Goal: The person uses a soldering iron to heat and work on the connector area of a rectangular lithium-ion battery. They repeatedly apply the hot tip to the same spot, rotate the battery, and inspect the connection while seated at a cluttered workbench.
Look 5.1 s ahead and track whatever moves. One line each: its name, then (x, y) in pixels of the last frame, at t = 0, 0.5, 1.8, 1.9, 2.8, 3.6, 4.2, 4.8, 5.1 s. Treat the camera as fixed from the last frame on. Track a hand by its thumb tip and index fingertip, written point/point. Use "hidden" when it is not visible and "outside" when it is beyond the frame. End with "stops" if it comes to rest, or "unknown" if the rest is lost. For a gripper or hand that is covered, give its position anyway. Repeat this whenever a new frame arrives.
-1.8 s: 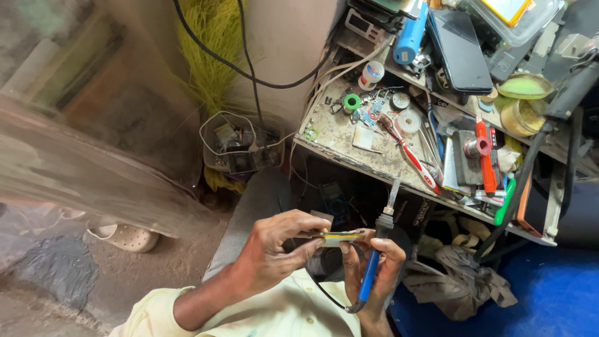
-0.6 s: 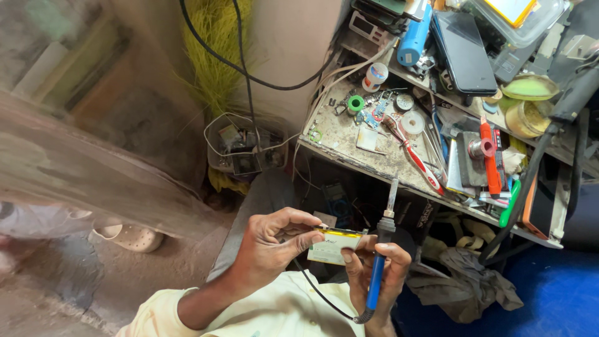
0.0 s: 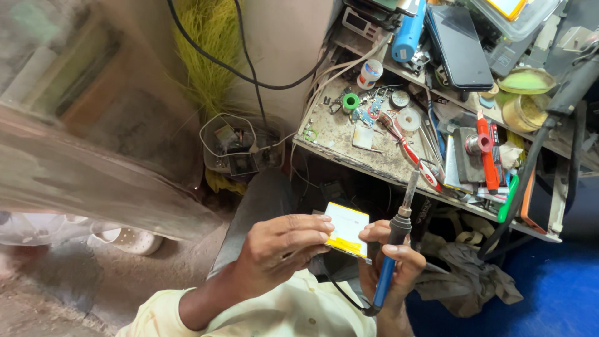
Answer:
silver lithium-ion battery with yellow tape: (345, 229) (342, 232) (344, 227) (343, 228) (342, 230) (343, 233) (345, 234) (363, 212) (354, 206)
blue-handled soldering iron: (395, 243) (385, 239) (371, 215) (370, 214) (370, 215) (370, 218) (374, 221) (396, 241) (388, 238)
left hand: (326, 251)/(325, 236) (326, 237)/(326, 223) (318, 214)/(323, 211) (317, 214)/(322, 213) (315, 215)/(322, 214) (319, 218)/(324, 221) (322, 229)/(327, 220) (327, 235)/(325, 189) (330, 216)/(339, 213)
right hand: (354, 248)/(390, 250) (351, 238)/(382, 234) (353, 217)/(369, 203) (353, 216)/(367, 204) (352, 217)/(367, 204) (354, 220)/(366, 208) (356, 223)/(369, 210) (367, 244)/(390, 244) (372, 234)/(392, 239)

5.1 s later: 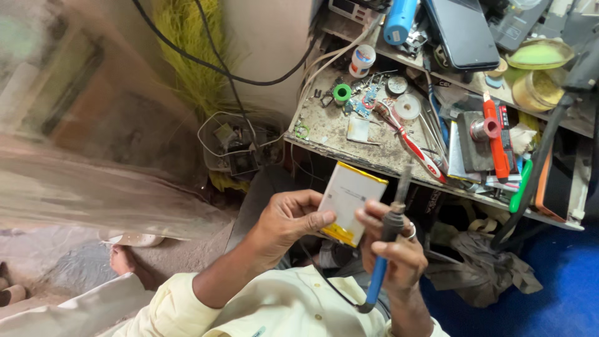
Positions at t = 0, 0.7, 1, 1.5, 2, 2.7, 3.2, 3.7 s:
silver lithium-ion battery with yellow tape: (351, 203) (369, 191) (369, 188) (369, 187) (368, 190) (365, 188) (346, 181) (344, 154)
blue-handled soldering iron: (387, 236) (422, 208) (421, 208) (419, 208) (420, 209) (418, 207) (410, 201) (417, 187)
left hand: (326, 215)/(337, 210) (335, 228)/(341, 207) (333, 218)/(344, 212) (334, 220)/(345, 212) (333, 221)/(343, 213) (332, 221)/(341, 213) (324, 203)/(331, 196) (331, 172)/(337, 172)
right hand: (371, 232)/(391, 238) (378, 207)/(420, 198) (378, 205)/(420, 197) (379, 203)/(420, 195) (378, 206)/(420, 198) (374, 202)/(417, 195) (375, 206)/(405, 193) (392, 178)/(403, 168)

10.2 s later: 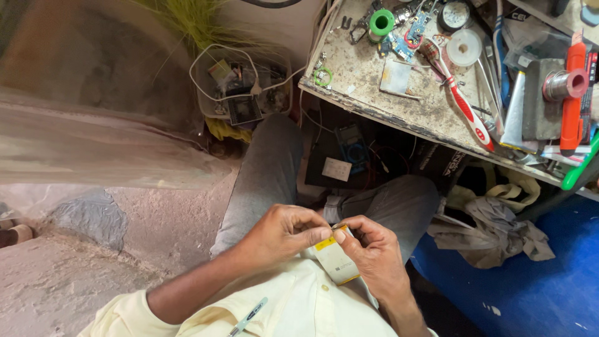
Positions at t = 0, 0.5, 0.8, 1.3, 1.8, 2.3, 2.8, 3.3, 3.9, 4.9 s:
silver lithium-ion battery with yellow tape: (337, 257) (336, 258) (335, 258) (336, 258) (334, 257) (333, 257) (334, 257) (333, 257) (333, 259) (356, 232)
left hand: (328, 234)/(332, 237) (327, 232)/(325, 233) (328, 232)/(326, 233) (321, 229)/(322, 233) (315, 239)/(316, 238) (314, 236)/(319, 240) (315, 237)/(321, 238) (326, 228)/(328, 228) (327, 233)/(322, 231) (338, 197)/(339, 197)
right hand: (338, 234)/(334, 231) (336, 235)/(333, 234) (336, 236)/(333, 235) (338, 234)/(335, 233) (325, 248)/(322, 244) (325, 244)/(321, 242) (326, 242)/(322, 241) (324, 244)/(322, 243) (328, 236)/(330, 246) (353, 224)/(354, 195)

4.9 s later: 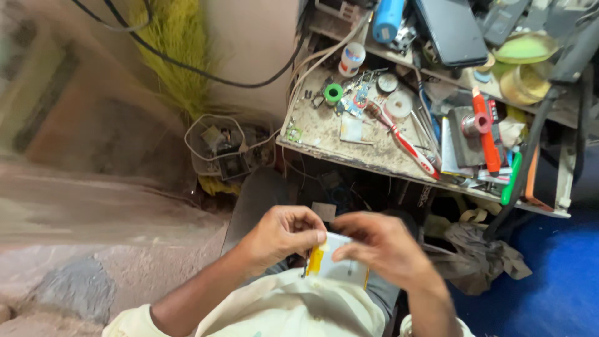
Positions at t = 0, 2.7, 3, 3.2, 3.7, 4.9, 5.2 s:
silver lithium-ion battery with yellow tape: (339, 261) (351, 145) stops
blue-handled soldering iron: hidden hidden hidden (310, 229) (447, 235) (405, 216) (406, 219)

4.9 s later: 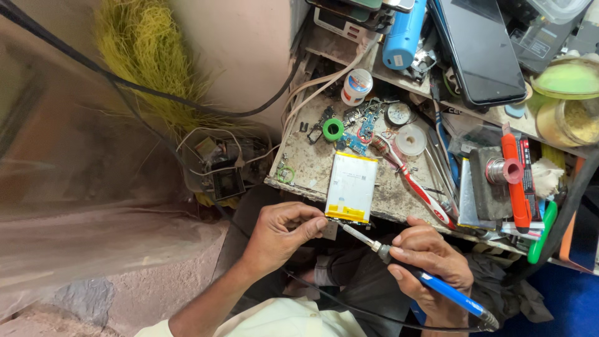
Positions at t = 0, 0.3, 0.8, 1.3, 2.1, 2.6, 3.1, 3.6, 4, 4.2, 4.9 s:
blue-handled soldering iron: (412, 269) (412, 272) (412, 271) (412, 270) (411, 271) (414, 271) (436, 274) (432, 273) (426, 282) (418, 286) (391, 299)
right hand: (388, 267)/(394, 252) (384, 268)/(390, 252) (383, 269)/(389, 255) (382, 269)/(388, 250) (381, 267)/(387, 250) (387, 269)/(395, 250) (410, 274)/(416, 255) (403, 271)/(410, 252) (400, 276)/(404, 258) (396, 278)/(400, 262) (373, 286)/(380, 274)

